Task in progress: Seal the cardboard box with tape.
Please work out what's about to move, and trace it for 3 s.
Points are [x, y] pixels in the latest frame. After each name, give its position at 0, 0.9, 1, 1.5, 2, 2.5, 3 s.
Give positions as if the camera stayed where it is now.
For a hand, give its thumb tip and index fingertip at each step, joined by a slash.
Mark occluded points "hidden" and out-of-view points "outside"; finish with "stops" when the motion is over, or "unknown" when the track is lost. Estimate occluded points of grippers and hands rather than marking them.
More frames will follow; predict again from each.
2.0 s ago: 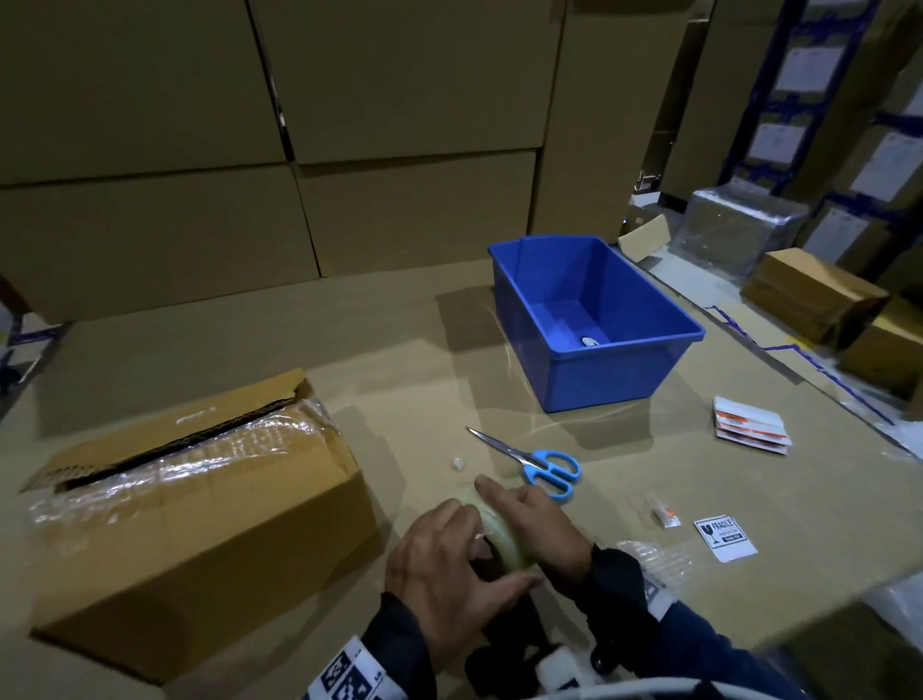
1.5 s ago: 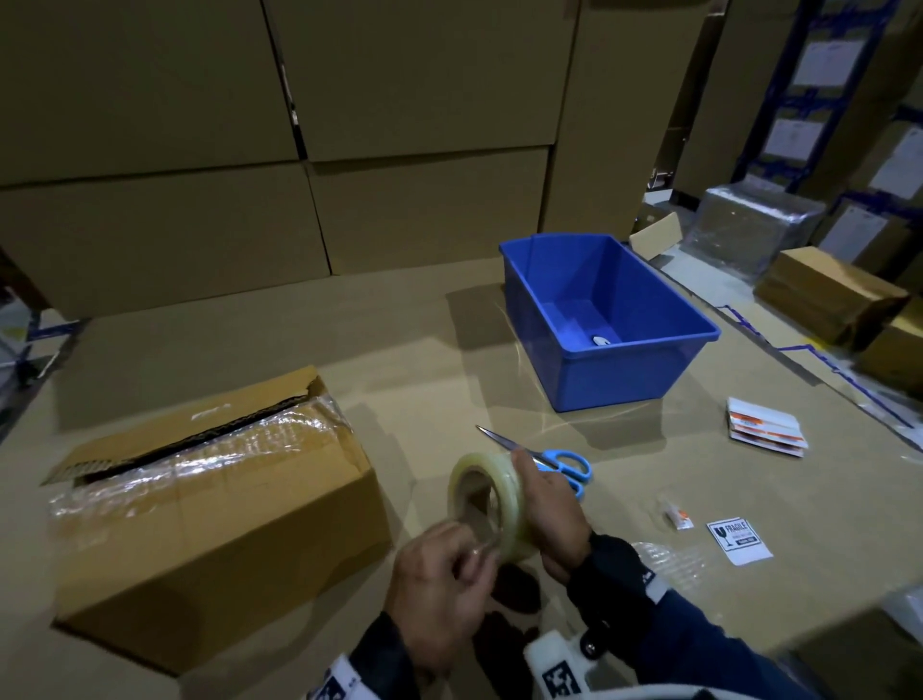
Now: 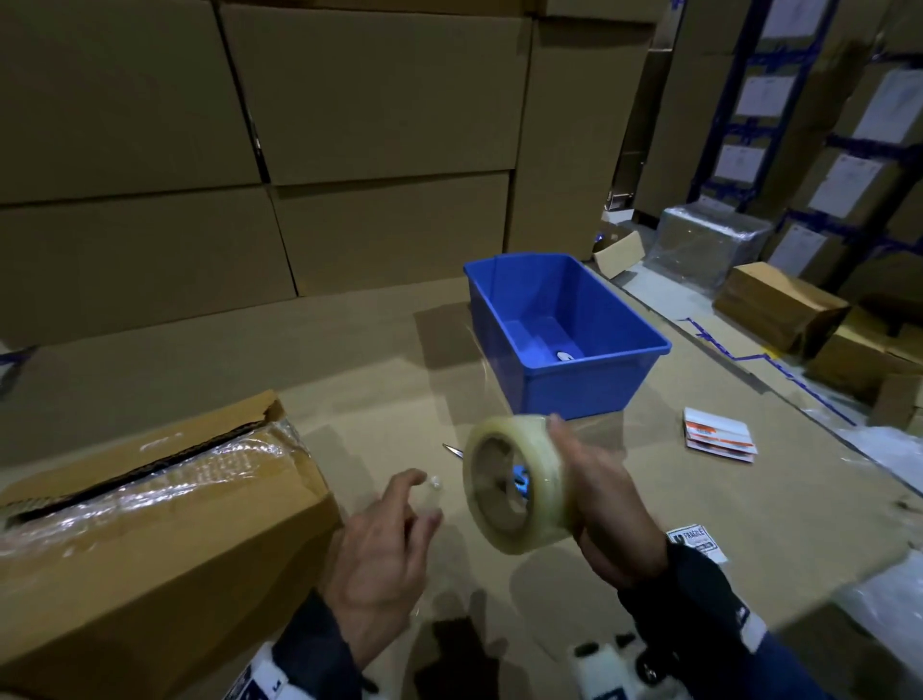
roll of clear packing tape: [516, 483] [469, 515] [480, 523] [486, 528] stops
left hand: [440, 511]/[443, 487] [483, 560]/[472, 519] [486, 567]/[480, 528] [486, 580]/[481, 548] [500, 575]/[491, 528] [498, 574]/[493, 528] [499, 582]/[490, 540]
right hand: [556, 415]/[514, 439] [481, 514]/[499, 466] [481, 522]/[487, 459] [497, 518]/[492, 498] [516, 534]/[516, 531] [529, 510]/[519, 494] [484, 539]/[499, 504]

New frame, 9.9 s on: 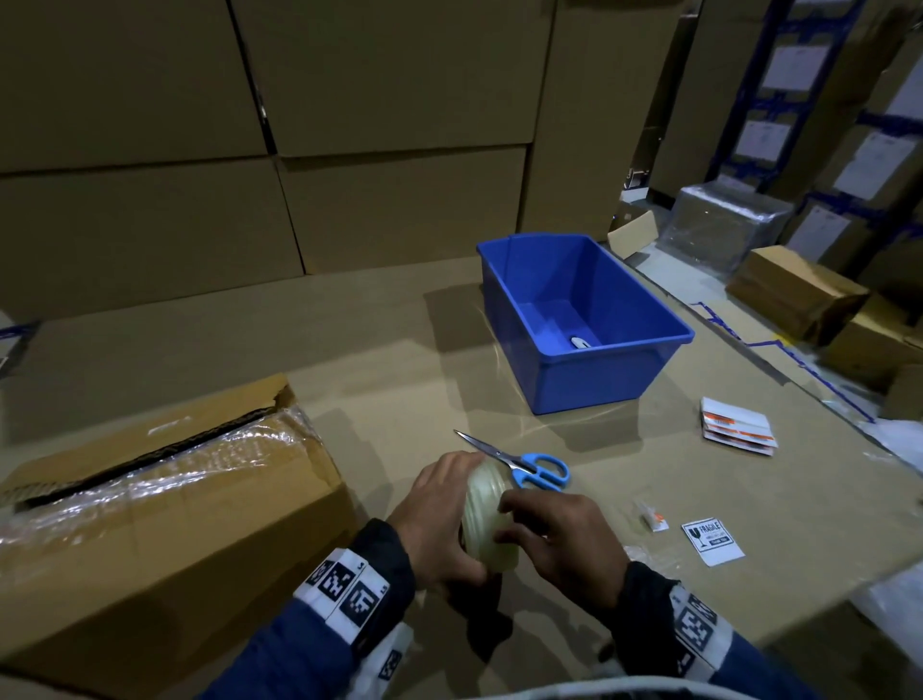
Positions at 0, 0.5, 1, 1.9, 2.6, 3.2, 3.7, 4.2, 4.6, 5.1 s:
roll of clear packing tape: [489, 514] [488, 512] [489, 514] [489, 514] [488, 507] [505, 532] [530, 510] [438, 401] [406, 356] [431, 357]
left hand: [492, 560]/[489, 449] [493, 560]/[488, 450] [497, 564]/[491, 450] [501, 563]/[489, 447] [492, 521]/[493, 490] [490, 497]/[483, 500] [274, 425]/[277, 442] outside outside outside
right hand: [501, 533]/[501, 516] [500, 531]/[496, 507] [503, 536]/[494, 493] [515, 517]/[509, 517] [510, 496]/[507, 505] [477, 592]/[484, 544] [518, 519]/[538, 487] [354, 395]/[401, 386] [318, 354]/[368, 345] [367, 362]/[361, 367]

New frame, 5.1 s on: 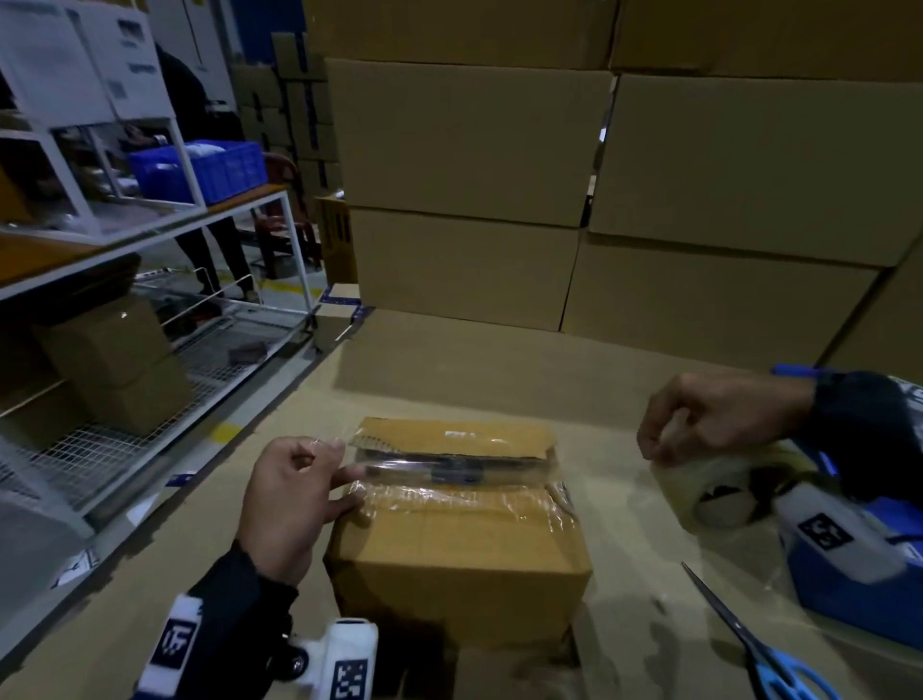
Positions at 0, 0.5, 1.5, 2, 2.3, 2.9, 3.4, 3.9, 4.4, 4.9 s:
roll of clear packing tape: [731, 488] [693, 471] [662, 464] [686, 440] [690, 459] [675, 479] [670, 498] [660, 506] [652, 512] [641, 521]
left hand: [334, 435]/[332, 444] [313, 442]/[318, 453] [309, 435]/[316, 446] [339, 420]/[340, 431] [339, 425]/[338, 433] [357, 449]/[332, 452] [351, 462]/[316, 469] [342, 466]/[311, 470] [339, 470]/[316, 485] [359, 464]/[375, 514]
right hand: [651, 458]/[642, 460] [612, 448]/[626, 450] [590, 450]/[605, 455] [610, 421]/[626, 427] [592, 654]/[613, 654] [590, 463]/[611, 466] [578, 475]/[605, 476] [567, 480]/[595, 484] [561, 488]/[589, 493] [559, 489]/[581, 494]

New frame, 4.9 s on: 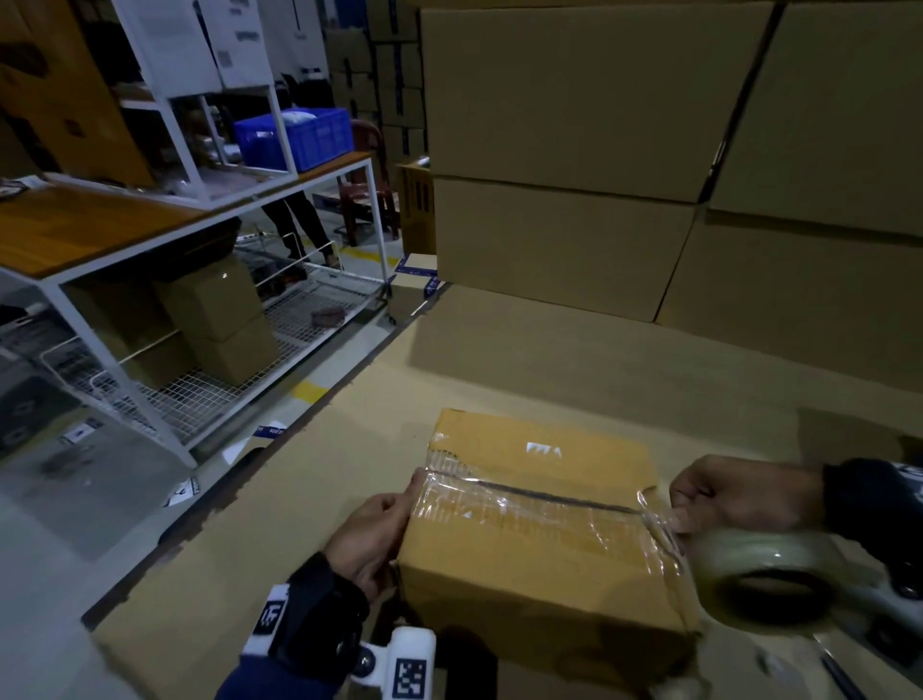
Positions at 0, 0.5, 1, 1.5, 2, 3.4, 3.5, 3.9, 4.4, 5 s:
roll of clear packing tape: [767, 580] [767, 582] [773, 594] [772, 599] [770, 606] [605, 670] [594, 676] outside stops
small brown cardboard box: [545, 548] [545, 548] [545, 548] [545, 548] [525, 544] [532, 484] [549, 485] [585, 500] stops
blue-handled scissors: [839, 674] [839, 674] [839, 674] [839, 674] [839, 674] [839, 674] [839, 674] [839, 674] [839, 674] outside
left hand: [433, 463]/[444, 512] [440, 462]/[445, 498] [483, 522]/[501, 452] [704, 665]/[600, 484] [680, 635]/[632, 496] [510, 582]/[511, 469] [506, 579]/[521, 467] [512, 568]/[549, 474] [660, 626]/[678, 553] outside/[831, 686]
right hand: [659, 522]/[686, 532] [658, 521]/[690, 529] [658, 518]/[691, 536] [656, 520]/[684, 541] [654, 538]/[651, 492] [607, 542]/[637, 514] [615, 545]/[652, 529] [637, 587]/[694, 588] [835, 693]/[843, 697] outside

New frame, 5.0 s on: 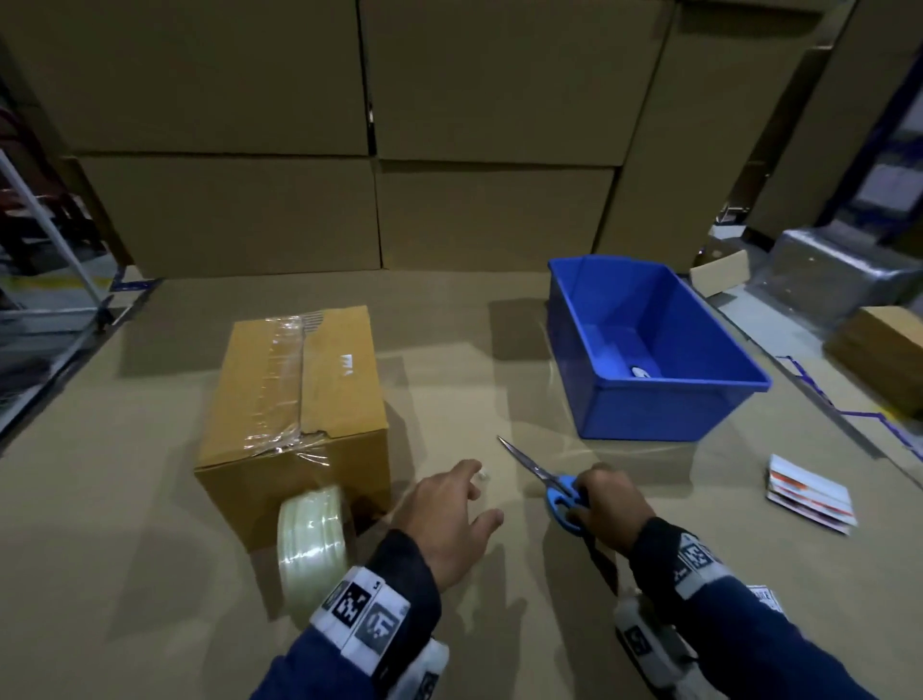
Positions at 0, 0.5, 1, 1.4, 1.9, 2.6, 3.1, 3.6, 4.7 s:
roll of clear packing tape: [313, 551] [319, 554] [325, 556] [322, 557] [317, 562] [320, 559] [317, 579] [369, 580] [362, 589]
blue-handled scissors: [554, 485] [531, 454] [429, 464] [416, 465] [384, 461] [378, 460] [405, 464] [446, 506] [439, 513]
left hand: [505, 502]/[487, 457] [376, 483]/[359, 451] [307, 492]/[295, 490] [303, 491]/[308, 489] [296, 489]/[304, 489] [298, 484]/[303, 494] [307, 516]/[304, 530] [357, 522]/[350, 541] [355, 524]/[308, 539]
right hand: [566, 507]/[581, 503] [539, 483]/[547, 485] [438, 489]/[473, 471] [426, 482]/[462, 472] [395, 479]/[428, 464] [395, 475]/[417, 456] [427, 490]/[444, 454] [455, 527]/[485, 490] [456, 516]/[468, 496]

